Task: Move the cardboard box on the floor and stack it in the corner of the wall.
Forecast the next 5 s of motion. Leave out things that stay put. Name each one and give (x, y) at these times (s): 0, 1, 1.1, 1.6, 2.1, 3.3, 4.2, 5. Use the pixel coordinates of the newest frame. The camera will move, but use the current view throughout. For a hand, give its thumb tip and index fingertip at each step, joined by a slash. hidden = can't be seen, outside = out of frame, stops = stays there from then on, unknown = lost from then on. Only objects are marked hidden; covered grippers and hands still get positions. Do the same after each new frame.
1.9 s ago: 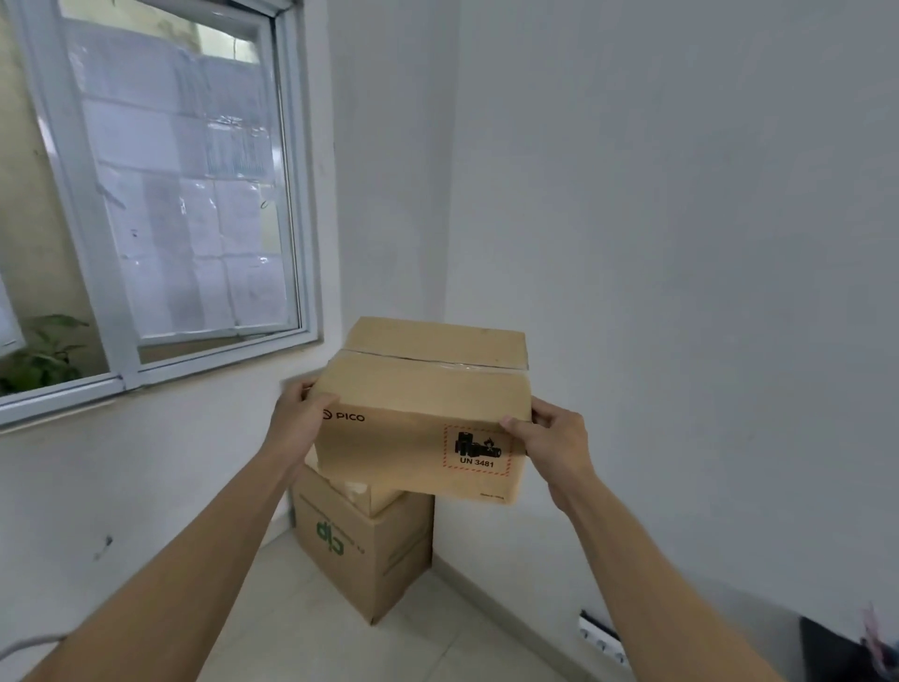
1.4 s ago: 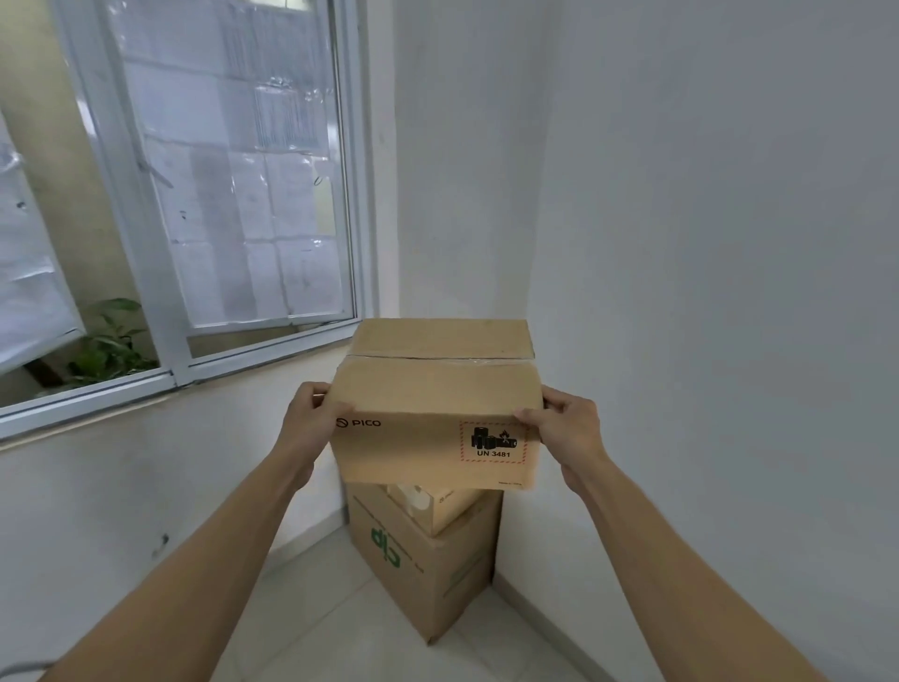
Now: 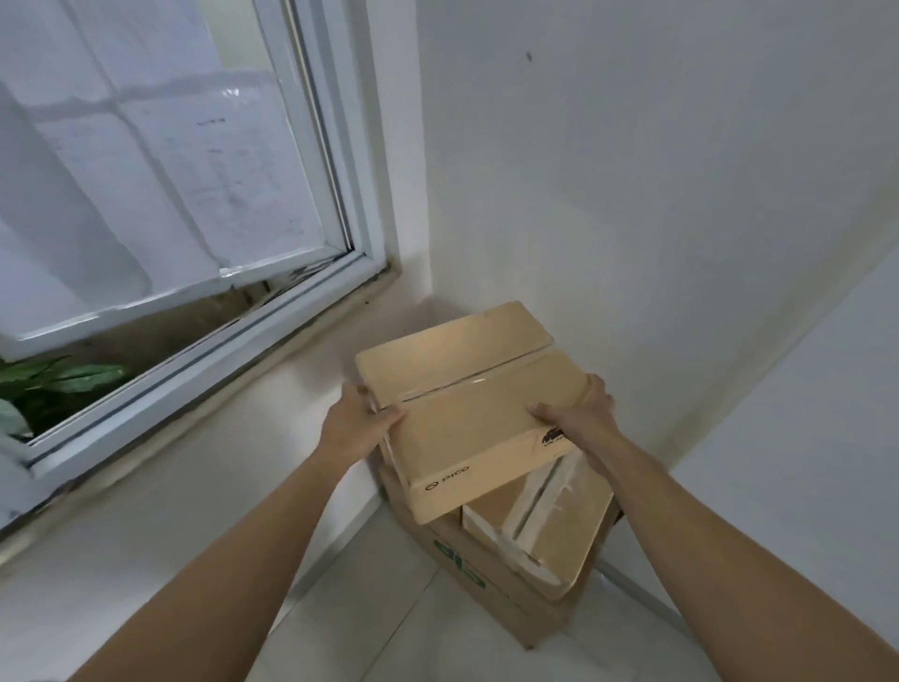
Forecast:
small PICO cardboard box: (471, 404) (578, 443) (575, 450) (560, 467) (564, 470) (548, 457) (548, 457) hidden
left hand: (407, 407)/(369, 395) (532, 390)/(521, 393) (535, 395)/(524, 401) (487, 453)/(498, 409) (467, 466)/(503, 429) (590, 564)/(604, 555) unknown
right hand: (525, 408)/(580, 381) (643, 417)/(662, 438) (642, 428)/(658, 446) (588, 475)/(641, 464) (594, 484)/(630, 468) (655, 640)/(686, 632) unknown

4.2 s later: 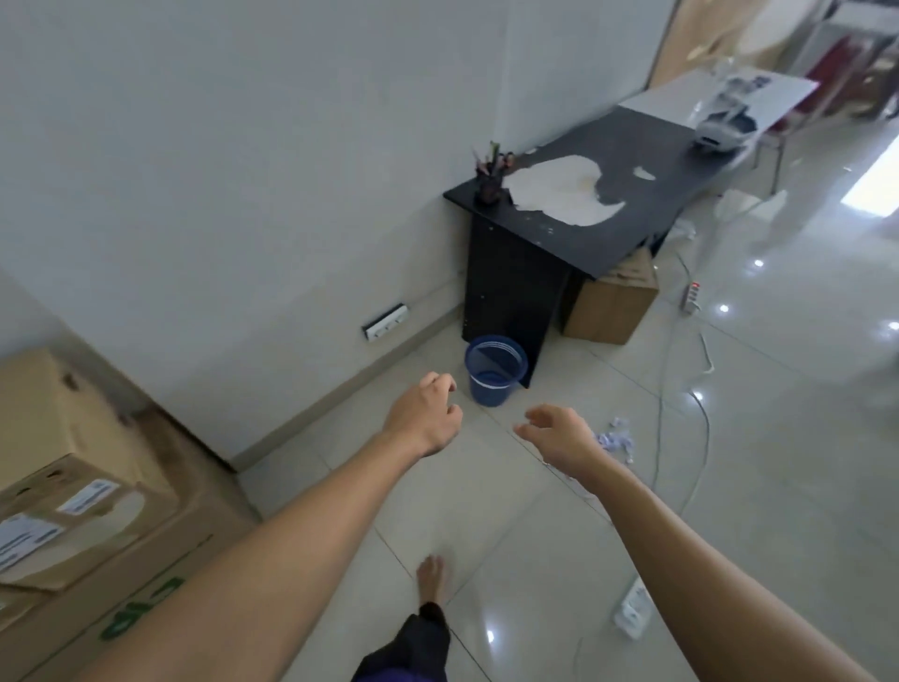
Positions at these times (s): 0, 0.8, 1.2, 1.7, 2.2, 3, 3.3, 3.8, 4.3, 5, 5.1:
cardboard box printed QUANTITY: 100: (612, 298) (612, 298) (612, 298) (612, 298) (612, 298) (612, 298) (605, 282) (606, 307) (609, 323) (620, 331) (620, 331)
left hand: (452, 402)/(450, 387) (651, 325)/(644, 318) (724, 293)/(710, 287) (754, 241)/(739, 239) (742, 223)/(725, 223) (675, 274)/(661, 270) (656, 290)/(643, 285) (653, 288)/(643, 269) (654, 314)/(647, 286) (627, 289)/(611, 302) (631, 292)/(612, 308)
right hand: (515, 424)/(527, 414) (698, 352)/(705, 357) (764, 310)/(765, 314) (779, 250)/(775, 253) (780, 216)/(769, 220) (699, 283)/(685, 277) (664, 297)/(649, 281) (679, 323)/(658, 313) (667, 275)/(672, 261) (675, 288)/(671, 284) (676, 291)/(673, 287)

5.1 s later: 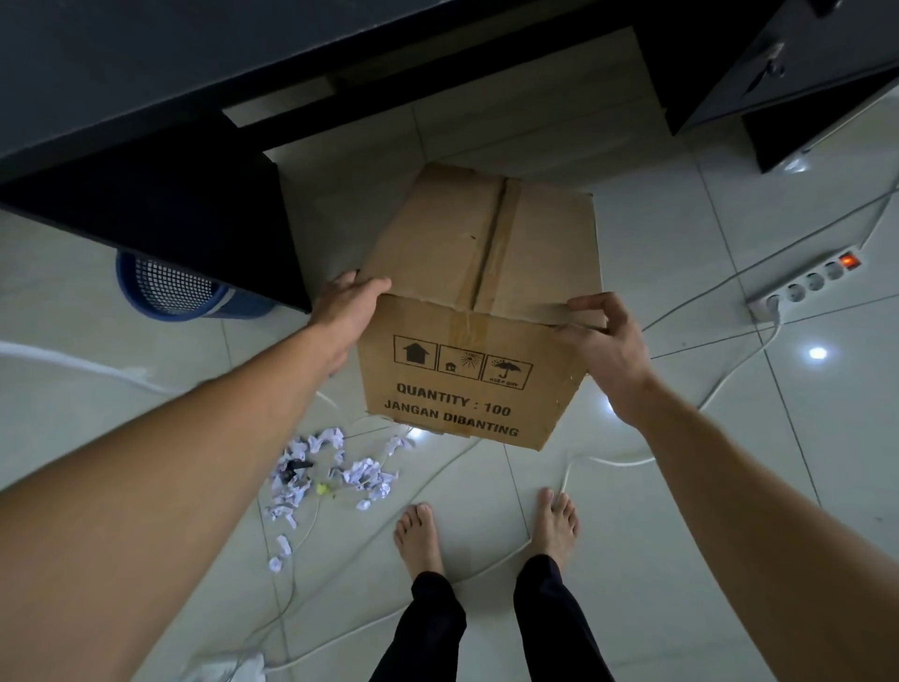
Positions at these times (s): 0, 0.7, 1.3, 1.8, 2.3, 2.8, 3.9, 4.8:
cardboard box printed QUANTITY: 100: (480, 309) (374, 509) outside hidden hidden hidden hidden hidden
left hand: (392, 276)/(372, 280) outside/(22, 571) unknown
right hand: (560, 330)/(570, 309) (451, 639)/(544, 371) unknown

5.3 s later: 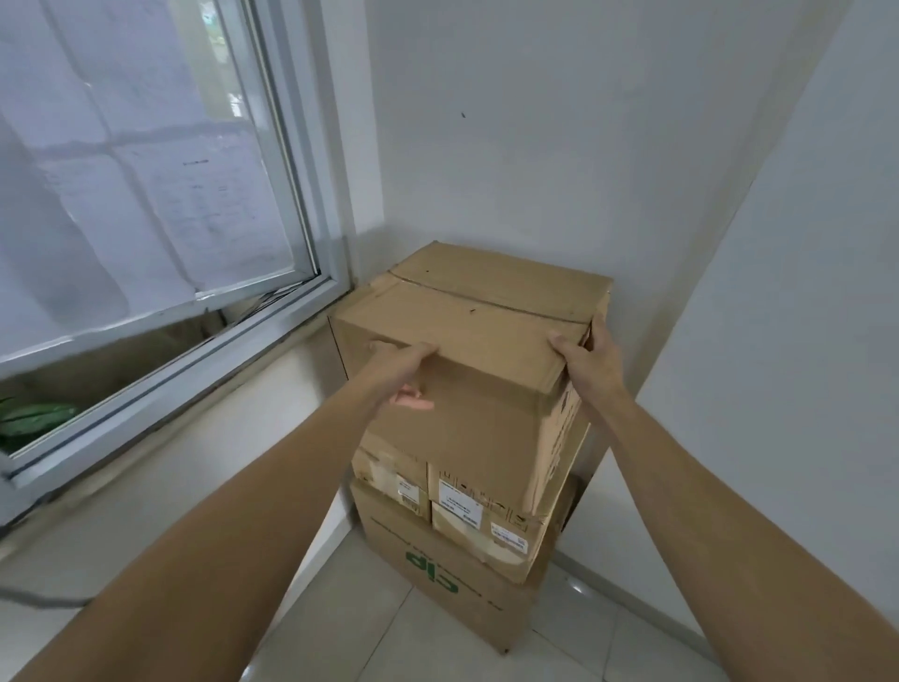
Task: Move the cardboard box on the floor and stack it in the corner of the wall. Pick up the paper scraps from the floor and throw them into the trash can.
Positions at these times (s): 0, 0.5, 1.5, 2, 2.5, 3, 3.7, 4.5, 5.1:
cardboard box printed QUANTITY: 100: (471, 368) (439, 355) (584, 592) hidden hidden hidden hidden hidden hidden
left hand: (443, 341)/(396, 346) (437, 341)/(391, 349) outside unknown
right hand: (546, 332)/(575, 310) (549, 340)/(561, 336) outside unknown

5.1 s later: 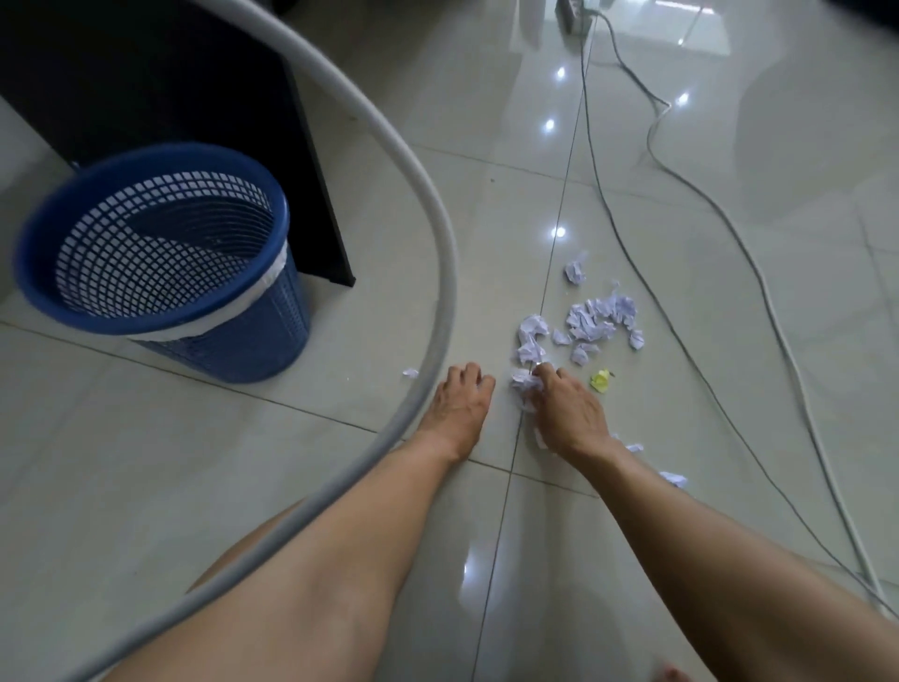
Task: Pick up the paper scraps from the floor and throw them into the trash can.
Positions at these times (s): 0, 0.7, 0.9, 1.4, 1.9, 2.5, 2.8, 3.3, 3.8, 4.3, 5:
small handful of crumpled white paper: (528, 381) (497, 238) (483, 217) (279, 174) (195, 208) hidden hidden hidden hidden hidden hidden
bunch of crumpled white paper scraps: hidden hidden hidden hidden hidden (455, 402) (455, 402) (497, 401) (537, 400) (561, 416) (597, 440)
bunch of white and yellow paper scraps: hidden hidden hidden hidden hidden (599, 376) (599, 376) (599, 376) hidden hidden (644, 457)
left hand: (469, 399)/(486, 379) (479, 215)/(469, 206) (406, 182)/(418, 198) (185, 160)/(204, 178) (79, 160)/(101, 208) (390, 245)/(369, 253) (449, 364)/(438, 337) (478, 404)/(498, 373) (545, 409)/(532, 394) (586, 431)/(584, 433) (594, 442)/(590, 428)
right hand: (538, 386)/(537, 378) (482, 221)/(497, 257) (480, 205)/(496, 243) (277, 157)/(309, 215) (156, 140)/(169, 147) (456, 246)/(442, 243) (540, 367)/(557, 345) (572, 431)/(559, 411) (599, 393)/(591, 390) (732, 453)/(716, 453) (630, 445)/(659, 440)

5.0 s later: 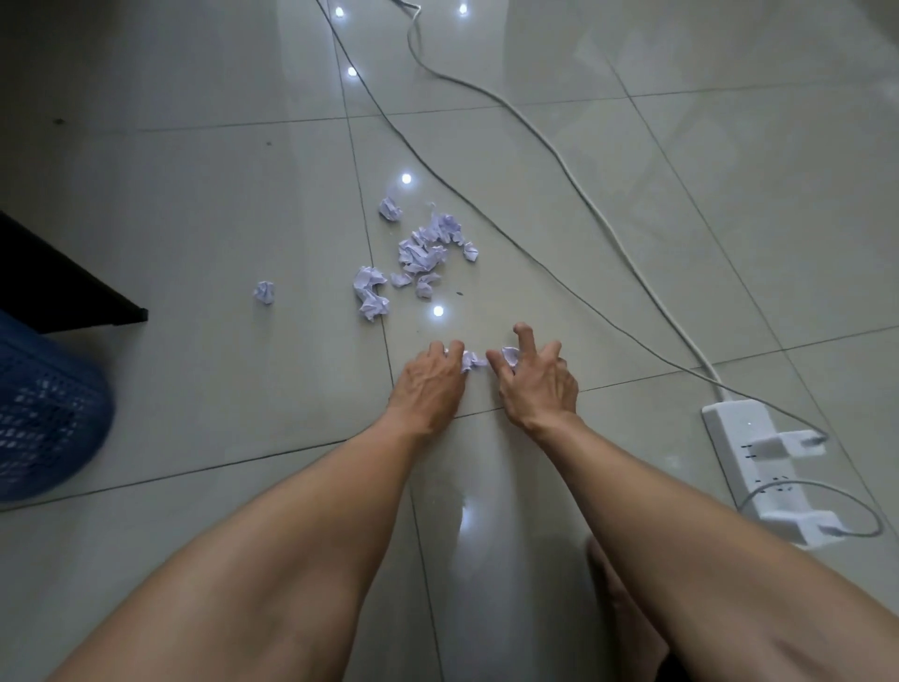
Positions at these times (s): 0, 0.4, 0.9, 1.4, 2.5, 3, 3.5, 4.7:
bunch of crumpled white paper scraps: (469, 361) (411, 332) (353, 294) (380, 292) outside outside outside hidden
bunch of white and yellow paper scraps: (510, 357) (469, 331) (425, 287) (433, 282) outside outside outside hidden
left hand: (463, 365)/(456, 354) (410, 333)/(400, 348) (348, 286)/(343, 310) (382, 295)/(365, 290) outside outside outside (301, 308)/(282, 280)
right hand: (493, 352)/(518, 335) (489, 327)/(496, 341) (428, 283)/(441, 269) (421, 297)/(431, 298) outside outside outside (401, 356)/(403, 362)

